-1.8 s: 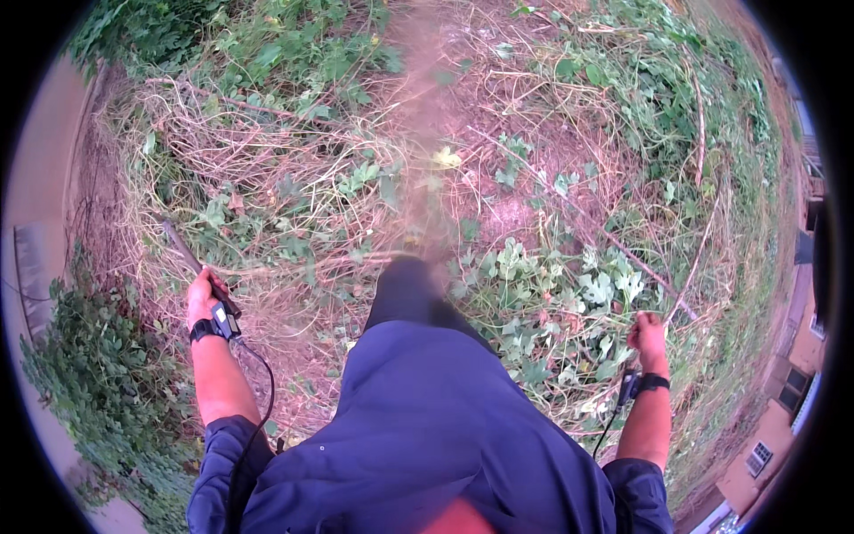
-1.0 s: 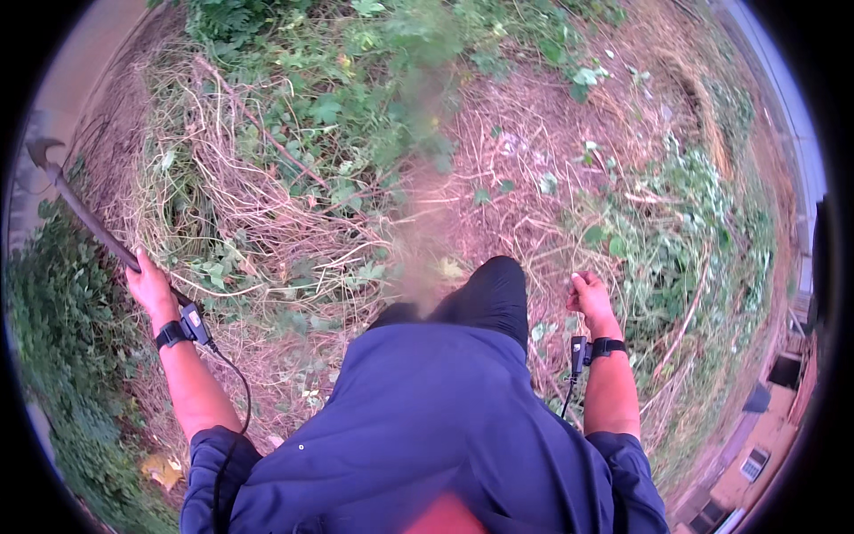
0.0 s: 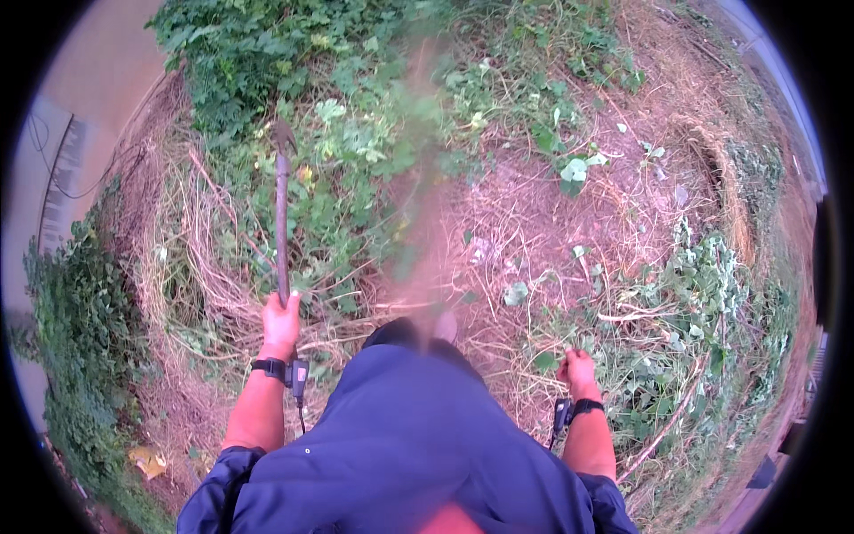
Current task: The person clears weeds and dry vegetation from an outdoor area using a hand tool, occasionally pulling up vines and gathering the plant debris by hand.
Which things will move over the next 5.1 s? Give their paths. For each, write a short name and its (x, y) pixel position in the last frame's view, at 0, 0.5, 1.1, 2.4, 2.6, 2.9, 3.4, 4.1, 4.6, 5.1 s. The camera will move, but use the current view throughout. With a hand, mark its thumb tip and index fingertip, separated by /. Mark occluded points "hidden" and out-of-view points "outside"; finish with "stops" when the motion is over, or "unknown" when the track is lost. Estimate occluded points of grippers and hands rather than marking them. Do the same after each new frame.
long-handled sickle: (282, 216) (294, 182) (324, 142) (393, 115) (415, 85) (416, 51) (420, 240) (427, 245) (392, 147) (380, 83)
bunch of leafy green vines: hidden hidden hidden hidden hidden (443, 79) (423, 166) (431, 184) (460, 137) (452, 124)
left hand: (295, 294)/(289, 304) (303, 270)/(296, 277) (331, 203)/(324, 215) (412, 141)/(406, 159) (434, 111)/(427, 127) (421, 86)/(413, 100) (447, 285)/(442, 300) (457, 275)/(454, 288) (444, 184)/(440, 194) (406, 102)/(398, 112)
right hand: (567, 349)/(565, 352) (550, 351)/(548, 353) (571, 268)/(570, 274) (565, 124)/(566, 130) (580, 130)/(582, 136) (570, 141)/(574, 146) (532, 161)/(538, 165) (443, 177)/(432, 168) (477, 130)/(485, 126) (468, 117)/(474, 117)

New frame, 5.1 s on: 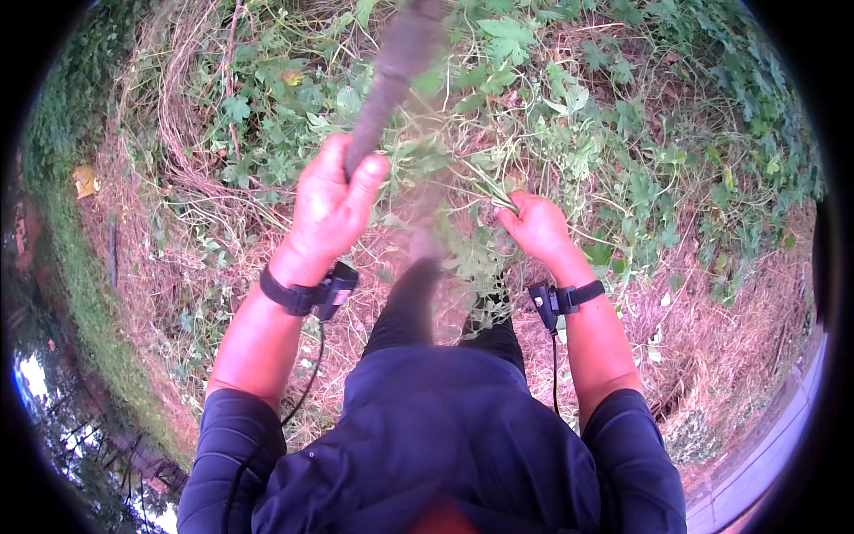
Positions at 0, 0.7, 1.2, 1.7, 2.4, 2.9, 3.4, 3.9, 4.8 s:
long-handled sickle: (392, 77) (341, 154) (263, 333) (265, 258) (374, 162) (310, 224) (400, 21) (307, 420) (292, 360)
bunch of leafy green vines: (483, 187) (531, 178) (634, 175) (633, 148) (659, 145) (665, 144) (658, 147) (626, 142) (548, 122)
left hand: (385, 169)/(369, 163) (341, 243)/(330, 240) (273, 353)/(273, 359) (276, 293)/(280, 301) (368, 199)/(358, 208) (331, 260)/(325, 274) (406, 59)/(389, 71) (331, 437)/(331, 445) (315, 383)/(325, 387)
right hand: (502, 213)/(514, 215) (564, 206)/(568, 205) (673, 210)/(668, 206) (668, 200)/(669, 209) (707, 204)/(708, 213) (707, 185)/(707, 181) (702, 189)/(702, 199) (665, 180)/(665, 189) (612, 166)/(611, 155)

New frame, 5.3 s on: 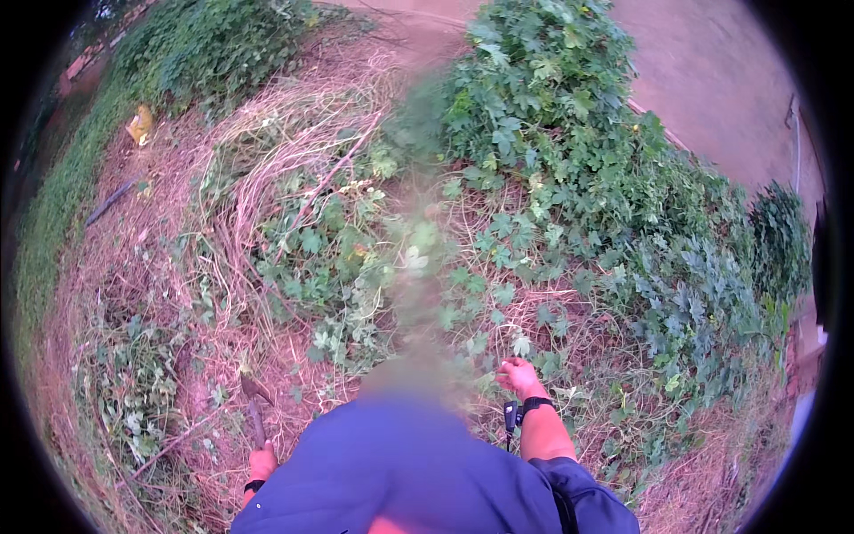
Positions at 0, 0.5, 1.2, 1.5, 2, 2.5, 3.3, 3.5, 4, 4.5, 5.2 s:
long-handled sickle: (256, 418) (266, 409) (267, 452) (272, 477) (246, 478) (222, 485) (173, 424) (163, 424) (146, 405) (120, 368) (97, 333)
left hand: (268, 442)/(264, 451) (278, 437)/(272, 445) (290, 477)/(290, 486) (294, 494)/(300, 504) (263, 492)/(272, 501) (239, 492)/(251, 498) (188, 433)/(199, 440) (175, 431)/(186, 440) (155, 410)/(163, 420) (119, 377)/(124, 387) (97, 342)/(100, 352)
right hand: (504, 364)/(502, 362) (513, 375)/(511, 373) (497, 351)/(495, 351) (469, 337)/(469, 337) (358, 322)/(361, 320) (295, 313)/(299, 309) (258, 258)/(262, 259) (243, 265)/(248, 267) (223, 267)/(229, 269) (139, 271)/(145, 272) (153, 252)/(158, 254)

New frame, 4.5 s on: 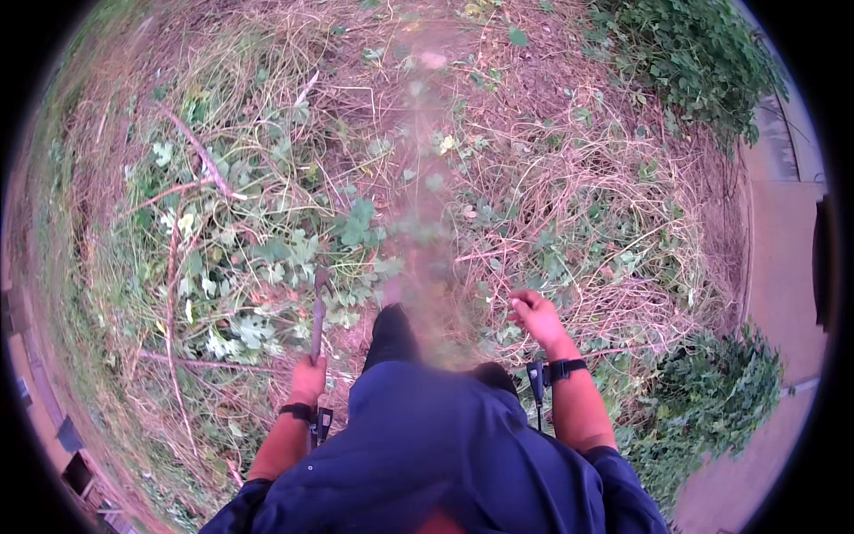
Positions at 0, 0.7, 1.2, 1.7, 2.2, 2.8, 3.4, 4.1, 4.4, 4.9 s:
long-handled sickle: (318, 320) (292, 219) (367, 54) (433, 3) outside outside (632, 19) (689, 83) (710, 119) (743, 173)
left hand: (322, 357)/(315, 362) (294, 258)/(284, 271) (359, 77)/(342, 89) (423, 8)/(405, 11) outside outside (626, 9)/(618, 5) (684, 68)/(680, 65) (708, 104)/(704, 100) (740, 151)/(737, 148)
right hand: (518, 304)/(515, 299) (533, 263)/(530, 262) (556, 157)/(552, 159) (578, 131)/(573, 136) (619, 79)/(614, 84) (644, 93)/(640, 96) (665, 121)/(660, 124) (681, 137)/(676, 138) (700, 165)/(695, 166) (708, 188)/(702, 189)

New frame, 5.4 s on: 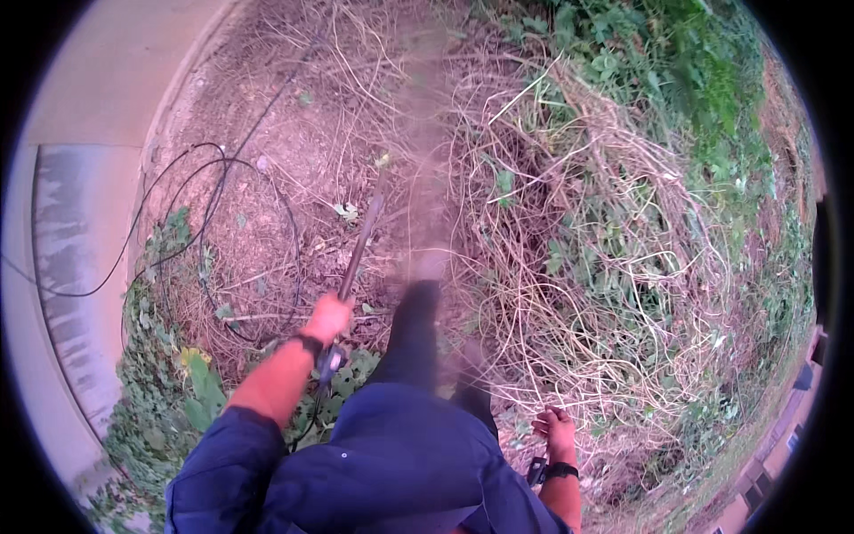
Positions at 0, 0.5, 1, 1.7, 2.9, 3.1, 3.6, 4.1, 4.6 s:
long-handled sickle: (360, 247) (432, 97) (354, 267) (381, 170) (377, 306) (374, 304) (361, 298) (389, 330) (424, 384)
tangle of dry vine stems: (380, 73) (380, 73) (387, 186) (413, 165) (402, 237) (405, 239) (430, 256) hidden hidden
left hand: (353, 299)/(345, 302) (424, 121)/(417, 133) (332, 330)/(322, 335) (366, 226)/(354, 234) (368, 369)/(357, 366) (363, 369)/(352, 366) (341, 338)/(330, 348) (365, 355)/(355, 366) (406, 393)/(404, 407)
right hand: (547, 414)/(546, 410) (515, 383)/(513, 381) (510, 365)/(508, 363) (462, 243)/(470, 235) (555, 375)/(558, 365) (588, 452)/(587, 447) (512, 504)/(514, 497) (501, 515)/(504, 507) outside

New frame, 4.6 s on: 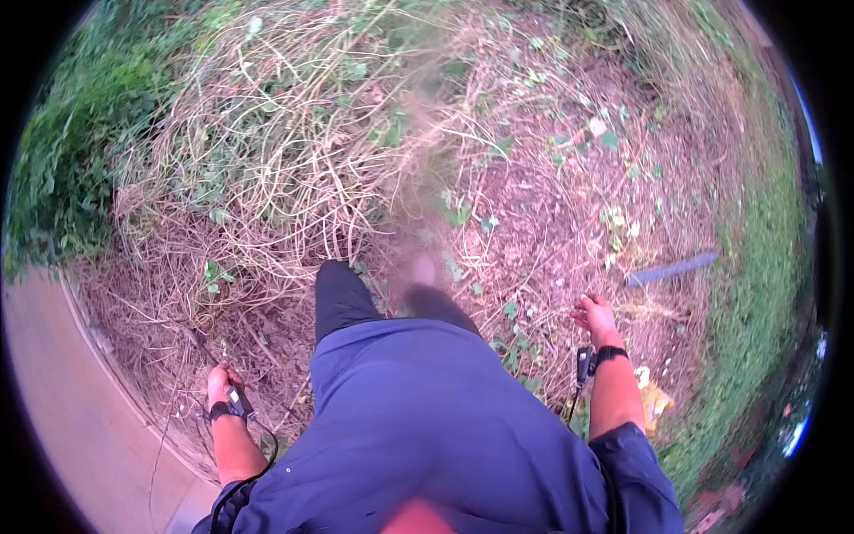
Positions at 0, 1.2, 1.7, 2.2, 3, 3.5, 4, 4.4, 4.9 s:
long-handled sickle: (204, 350) (253, 218) (252, 268) (284, 255) (287, 223) (247, 54) (188, 201) (326, 253) (342, 267)
forked dry branch: hidden (234, 361) (320, 390) (412, 352) (427, 308) (370, 385) (370, 385) (370, 385) hidden
left hand: (225, 362)/(228, 368) (297, 222)/(303, 223) (311, 267)/(318, 274) (347, 250)/(358, 251) (368, 226)/(369, 234) (372, 115)/(364, 128) (368, 220)/(371, 232) (425, 255)/(438, 263) (428, 274)/(438, 281)
right hand: (582, 298)/(582, 295) (611, 140)/(608, 143) (543, 100)/(539, 102) (531, 70)/(523, 69) (505, 81)/(499, 83) (530, 80)/(525, 81) (537, 83)/(531, 85) (556, 80)/(549, 81) (575, 82)/(569, 85)

